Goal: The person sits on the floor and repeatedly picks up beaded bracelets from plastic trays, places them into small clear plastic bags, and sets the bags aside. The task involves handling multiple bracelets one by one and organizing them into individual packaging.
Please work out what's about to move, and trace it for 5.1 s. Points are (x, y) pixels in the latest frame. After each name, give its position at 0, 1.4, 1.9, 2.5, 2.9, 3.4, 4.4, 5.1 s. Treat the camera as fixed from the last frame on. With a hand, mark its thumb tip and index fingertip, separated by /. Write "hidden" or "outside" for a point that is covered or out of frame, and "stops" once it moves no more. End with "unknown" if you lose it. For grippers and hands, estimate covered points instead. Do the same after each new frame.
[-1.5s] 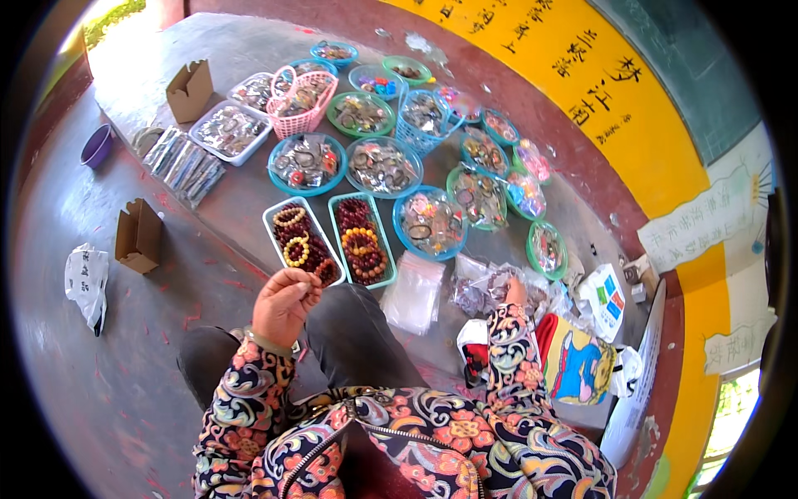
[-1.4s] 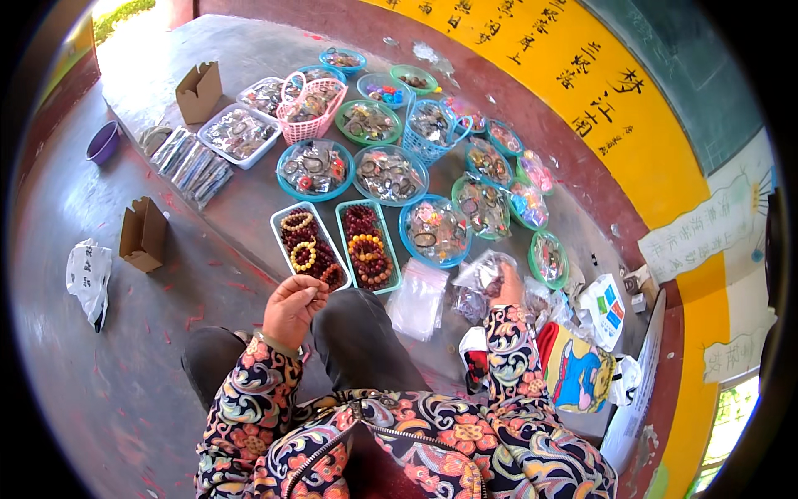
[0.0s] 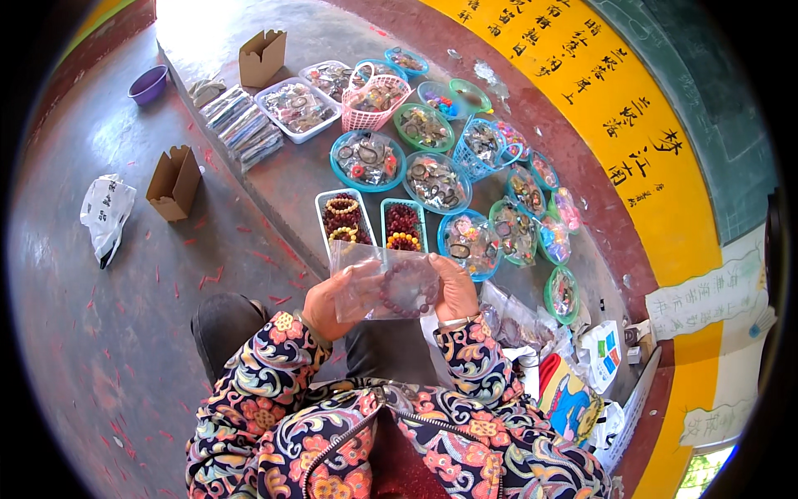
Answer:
dark red bead bracelet: (409, 287) (397, 284) (368, 289) (357, 279) (351, 274) (345, 277) (411, 282) (399, 259)
clear plastic zip bag: (384, 282) (385, 279) (395, 271) (430, 267) (446, 298) (442, 303) (450, 298) (450, 298)
left hand: (349, 268)/(379, 265) (347, 262)/(387, 264) (349, 268)/(370, 269) (344, 263)/(355, 264) (339, 263)/(348, 262) (336, 264)/(345, 265) (381, 311)/(383, 291) (400, 362)/(397, 357)
right hand: (434, 256)/(424, 255) (430, 256)/(432, 251) (426, 237)/(428, 235) (483, 255)/(478, 255) (456, 324)/(450, 321) (448, 335)/(440, 330) (430, 272)/(427, 266) (385, 248)/(387, 243)

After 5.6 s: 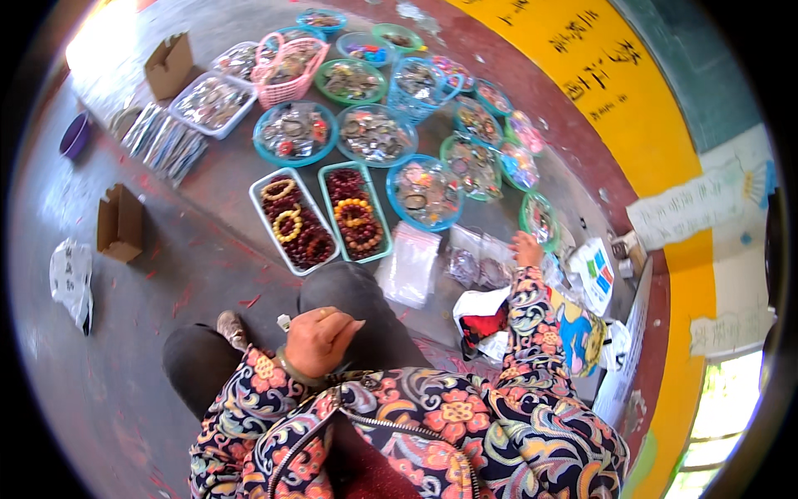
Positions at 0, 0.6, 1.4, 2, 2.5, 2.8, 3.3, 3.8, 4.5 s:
beige bead bracelet: hidden (526, 267) (517, 258) (419, 251) (359, 273) (359, 277) (361, 285) (327, 295) (310, 278)
clear plastic zip bag: hidden (526, 261) (518, 250) (393, 250) (340, 271) (340, 273) (347, 275) (351, 266) (367, 244)
left hand: (357, 329)/(349, 326) (369, 335)/(383, 316) (373, 329)/(390, 312) (336, 279)/(337, 241) (298, 275)/(333, 264) (294, 273)/(331, 261) (300, 275)/(339, 268) (295, 267)/(334, 261) (285, 264)/(307, 260)
right hand: (521, 235)/(517, 232) (518, 287)/(519, 283) (522, 256)/(526, 252) (452, 211)/(436, 210) (384, 230)/(379, 235) (384, 228)/(379, 231) (394, 224)/(385, 238) (358, 249)/(361, 259) (410, 226)/(405, 229)

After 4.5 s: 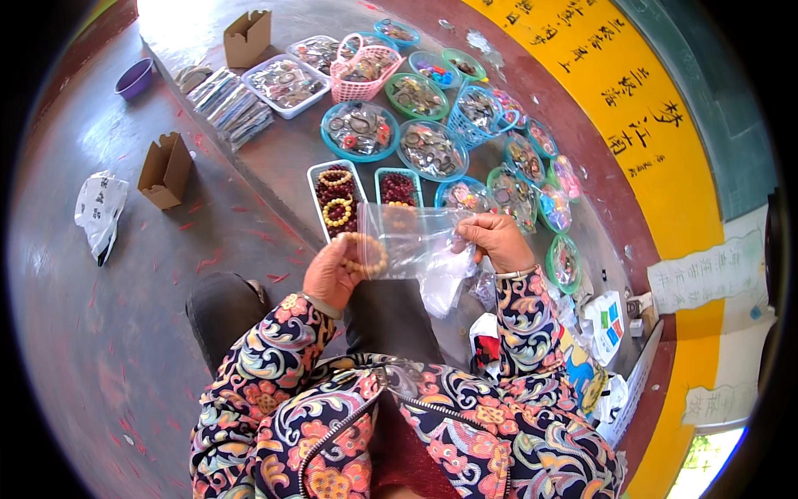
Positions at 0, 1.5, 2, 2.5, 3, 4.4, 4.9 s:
beige bead bracelet: (362, 254) (340, 254) (334, 259) (330, 269) (336, 260) (397, 179) (397, 179)
clear plastic zip bag: (414, 242) (437, 286) stops
left hand: (342, 237)/(362, 239) (332, 239)/(346, 239) (330, 241)/(346, 243) (328, 247)/(343, 248) (336, 242)/(351, 243) (347, 254)/(356, 251) (406, 314)/(414, 303)
right hand: (463, 228)/(457, 231) (443, 309)/(434, 315) (422, 276)/(436, 258) (416, 280)/(430, 263) (429, 273)/(440, 260) (419, 195)/(415, 198) (491, 289)/(488, 289)

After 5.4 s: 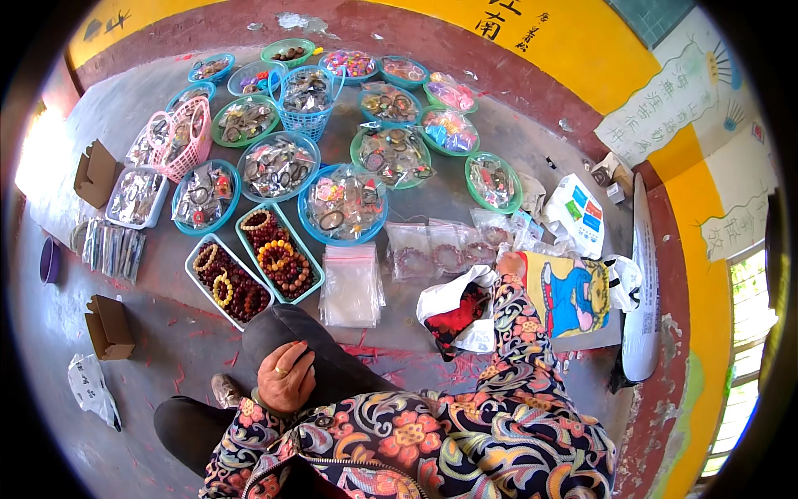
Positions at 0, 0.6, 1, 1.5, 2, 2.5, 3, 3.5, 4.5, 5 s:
dark red bead bracelet: (495, 236) (494, 238) (470, 237) (375, 283) (294, 347) (273, 325) (284, 321) (277, 326) (250, 336) (243, 326)
clear plastic zip bag: (493, 228) (493, 229) (465, 230) (368, 281) (263, 355) (243, 337) (245, 334) (232, 338) (256, 317) (363, 253)
left hand: (308, 370)/(311, 355) (315, 364)/(322, 349) (312, 368)/(317, 353) (298, 349)/(263, 299) (264, 369)/(276, 347) (233, 352)/(248, 331) (232, 342)/(252, 333) (223, 342)/(242, 334) (226, 334)/(231, 322) (214, 335)/(221, 326)
right hand: (498, 255)/(496, 255) (481, 252)/(484, 251) (486, 235)/(482, 235) (411, 247)/(395, 260) (285, 273)/(280, 288) (270, 289)/(268, 295) (264, 293)/(276, 293) (232, 311)/(255, 319) (265, 284)/(270, 284) (377, 280)/(374, 275)

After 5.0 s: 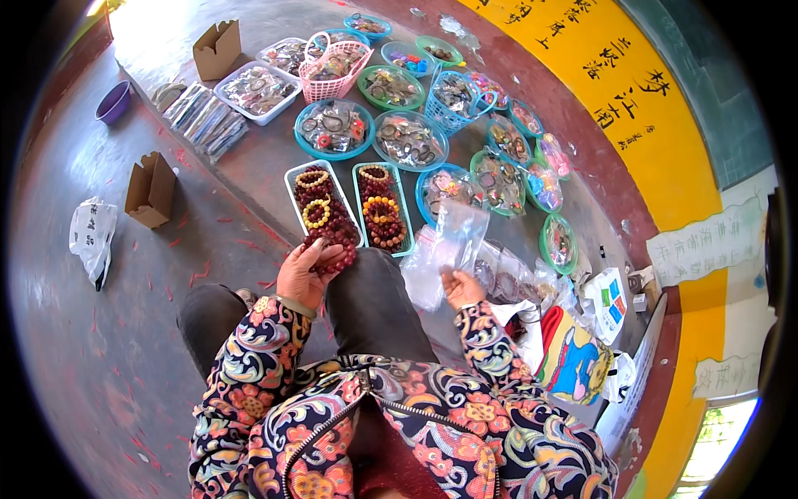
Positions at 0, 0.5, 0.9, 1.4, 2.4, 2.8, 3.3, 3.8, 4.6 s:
dark red bead bracelet: (330, 252) (328, 253) (340, 258) (389, 266) (385, 216) hidden hidden hidden hidden
clear plastic zip bag: (453, 246) (432, 263) (428, 272) (428, 272) (428, 272) (428, 272) (428, 272) (428, 272) hidden
dark red bead bracelet: hidden hidden hidden hidden hidden (483, 272) (483, 272) (484, 273) (428, 284)
clear plastic zip bag: hidden hidden hidden hidden hidden (485, 263) (485, 263) (488, 263) (403, 277)
left hand: (316, 243)/(324, 239) (317, 243)/(323, 242) (327, 250)/(338, 244) (343, 266)/(351, 258) (295, 254)/(306, 251) (344, 280)/(348, 278) (376, 322)/(392, 298) (379, 320)/(394, 297) (345, 265)/(364, 247)
right hand: (454, 273)/(453, 268) (428, 290)/(424, 288) (440, 281)/(435, 281) (406, 252)/(399, 242) (424, 205)/(422, 203) (557, 259)/(555, 256) (477, 291)/(487, 278) (482, 280)/(487, 278) (435, 258)/(417, 245)

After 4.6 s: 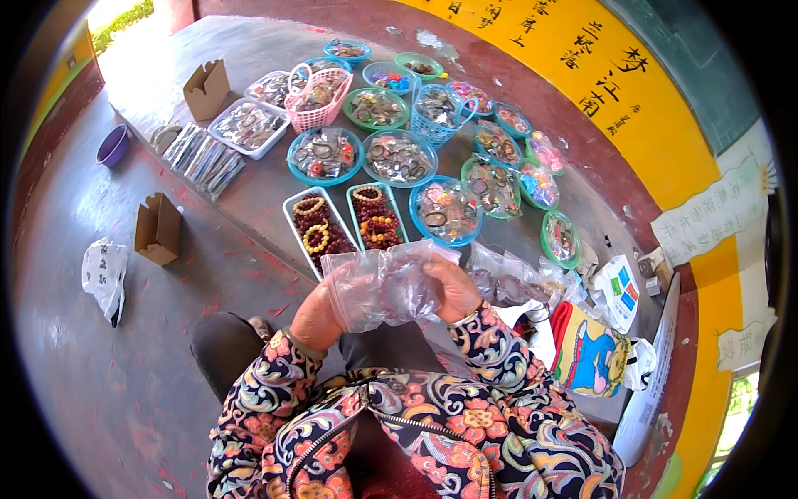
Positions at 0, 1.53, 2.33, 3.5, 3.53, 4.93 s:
dark red bead bracelet: (409, 289) (364, 296) (323, 296) (336, 279) (336, 279) (342, 264)
clear plastic zip bag: (387, 286) (363, 287) (391, 270) (439, 275) (438, 276) (434, 267)
left hand: (343, 283)/(361, 265) (333, 276)/(370, 271) (326, 274)/(348, 269) (314, 271)/(331, 269) (313, 271)/(330, 269) (309, 277)/(327, 273)
right hand: (427, 267)/(410, 257) (409, 253)/(408, 263) (434, 231)/(429, 236) (459, 291)/(449, 291) (456, 294)/(447, 294) (417, 282)/(427, 261)

